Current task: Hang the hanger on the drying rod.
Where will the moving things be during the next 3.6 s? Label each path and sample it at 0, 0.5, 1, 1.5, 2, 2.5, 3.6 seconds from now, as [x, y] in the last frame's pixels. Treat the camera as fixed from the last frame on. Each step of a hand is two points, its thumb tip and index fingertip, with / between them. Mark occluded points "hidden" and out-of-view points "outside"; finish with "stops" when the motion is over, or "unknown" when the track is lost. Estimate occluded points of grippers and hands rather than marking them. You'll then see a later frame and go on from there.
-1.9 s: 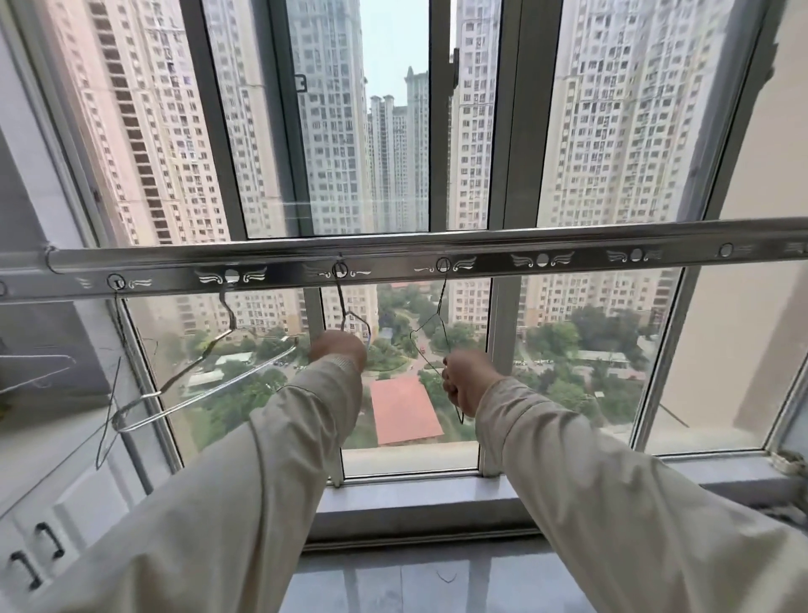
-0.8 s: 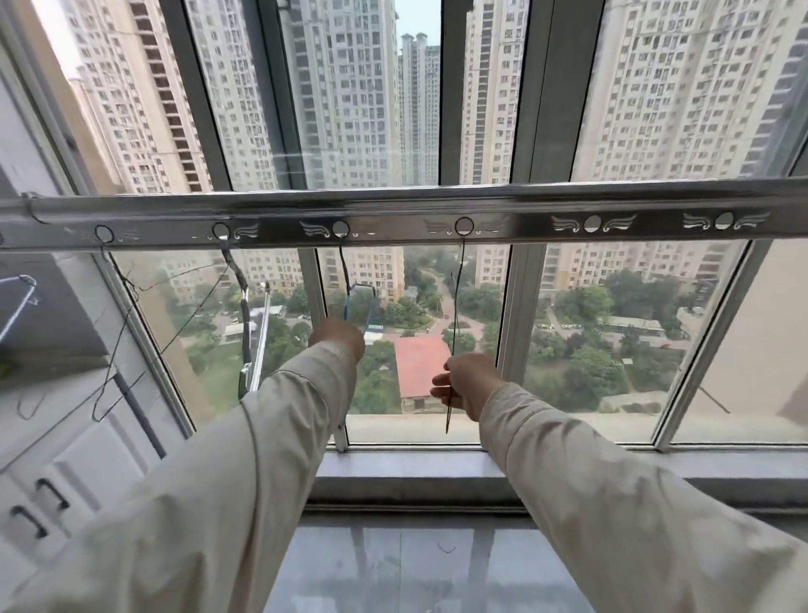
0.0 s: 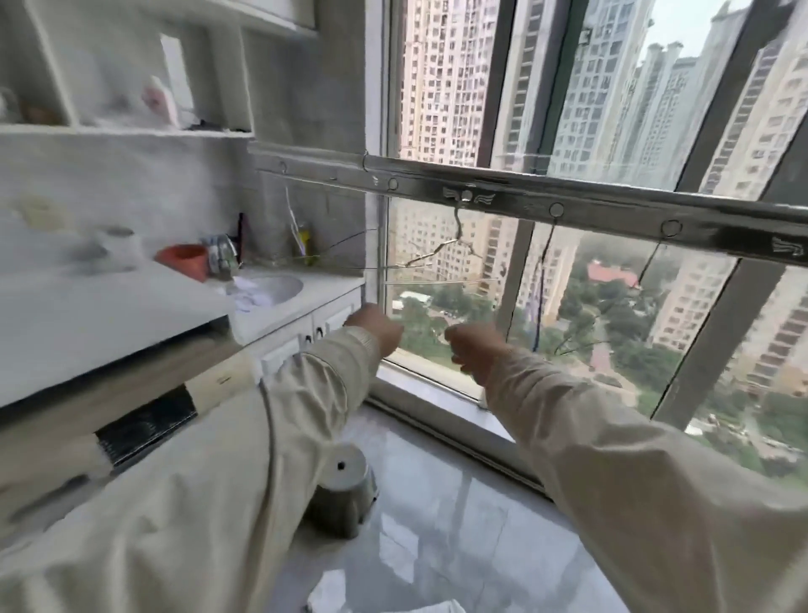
left hand: [396, 323]/[375, 323] outside outside outside outside outside outside
right hand: [448, 335]/[453, 337] outside outside outside outside outside outside

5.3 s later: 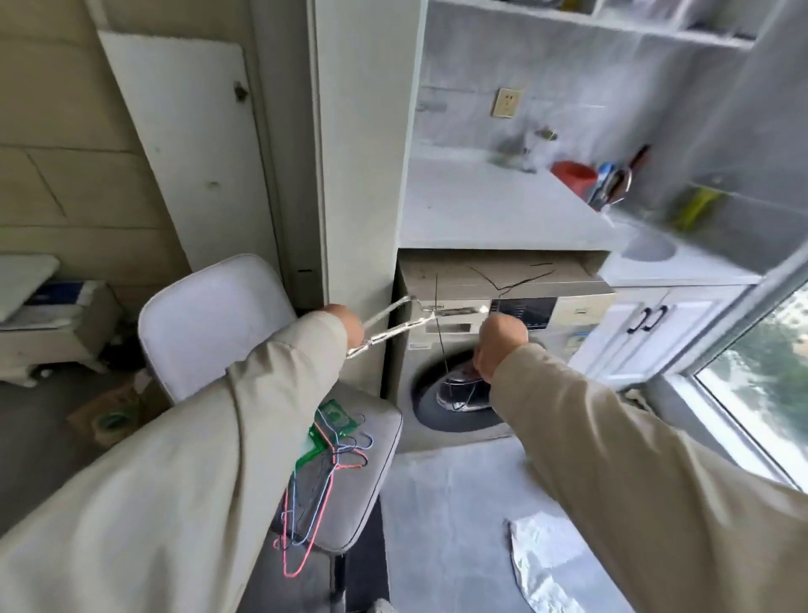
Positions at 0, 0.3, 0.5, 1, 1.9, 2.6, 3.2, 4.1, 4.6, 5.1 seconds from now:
thick silver metal hanger: [401, 322] [583, 323] [765, 373] outside hidden hidden hidden hidden hidden hidden
thin black wire hanger: [470, 335] [751, 331] outside outside hidden hidden hidden hidden hidden hidden
left hand: [359, 330]/[356, 330] [528, 351]/[545, 375] [705, 403]/[737, 421] outside unknown
right hand: [469, 319]/[471, 329] [655, 311]/[649, 344] outside outside unknown

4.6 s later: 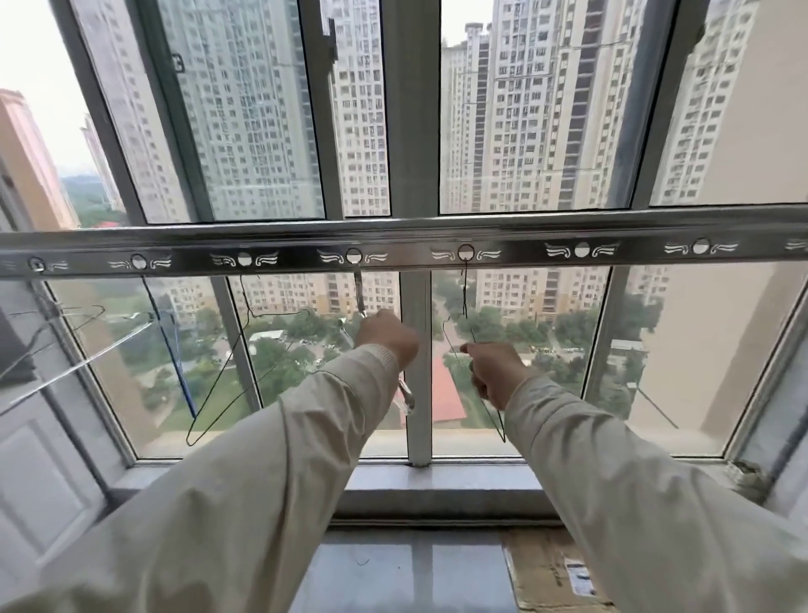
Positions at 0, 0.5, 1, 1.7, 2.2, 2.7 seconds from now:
left hand: [402, 334]/[397, 335] [361, 359]/[354, 357] outside unknown
right hand: [470, 352]/[456, 349] [411, 329]/[419, 324] outside unknown

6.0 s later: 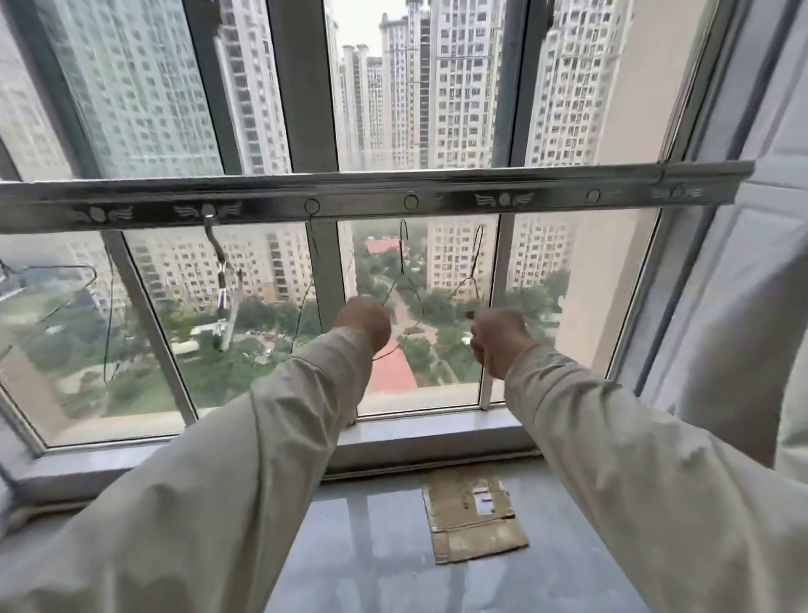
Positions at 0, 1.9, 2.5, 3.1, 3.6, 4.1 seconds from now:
thin dark wire hanger: [391, 303] [435, 256] [431, 253] [423, 281] hidden hidden
thin dark blue wire hanger: [470, 297] [508, 249] [497, 254] hidden hidden hidden
left hand: [377, 310]/[376, 317] [429, 279]/[425, 284] [429, 279]/[426, 278] [389, 284]/[366, 293] outside unknown
right hand: [476, 319]/[464, 319] [522, 263]/[509, 266] [508, 267]/[499, 269] [444, 257]/[457, 252] outside/[14, 442] unknown

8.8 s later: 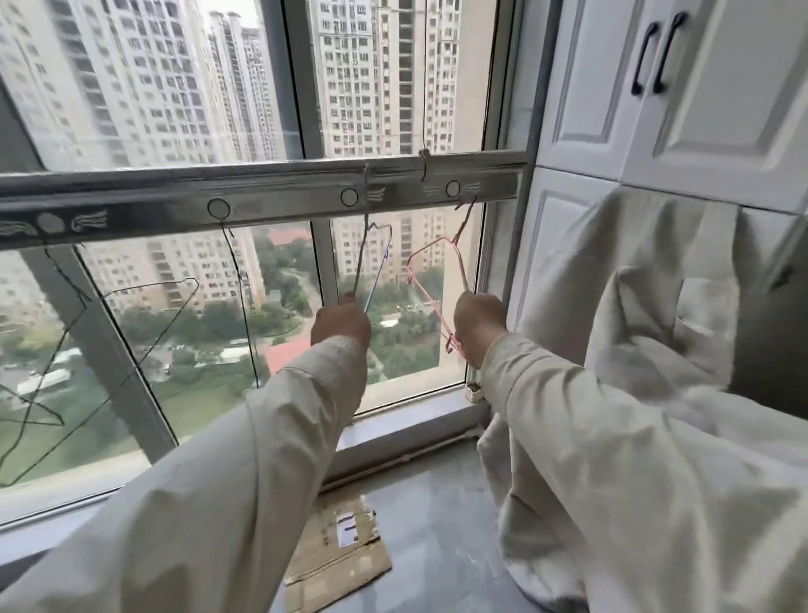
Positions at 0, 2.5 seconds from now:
light blue hanger: [372, 272] [361, 301]
pink hanger: [438, 284] [442, 267]
left hand: [340, 297]/[343, 313] [360, 297]/[357, 313]
right hand: [464, 301]/[463, 306] [434, 274]/[437, 279]

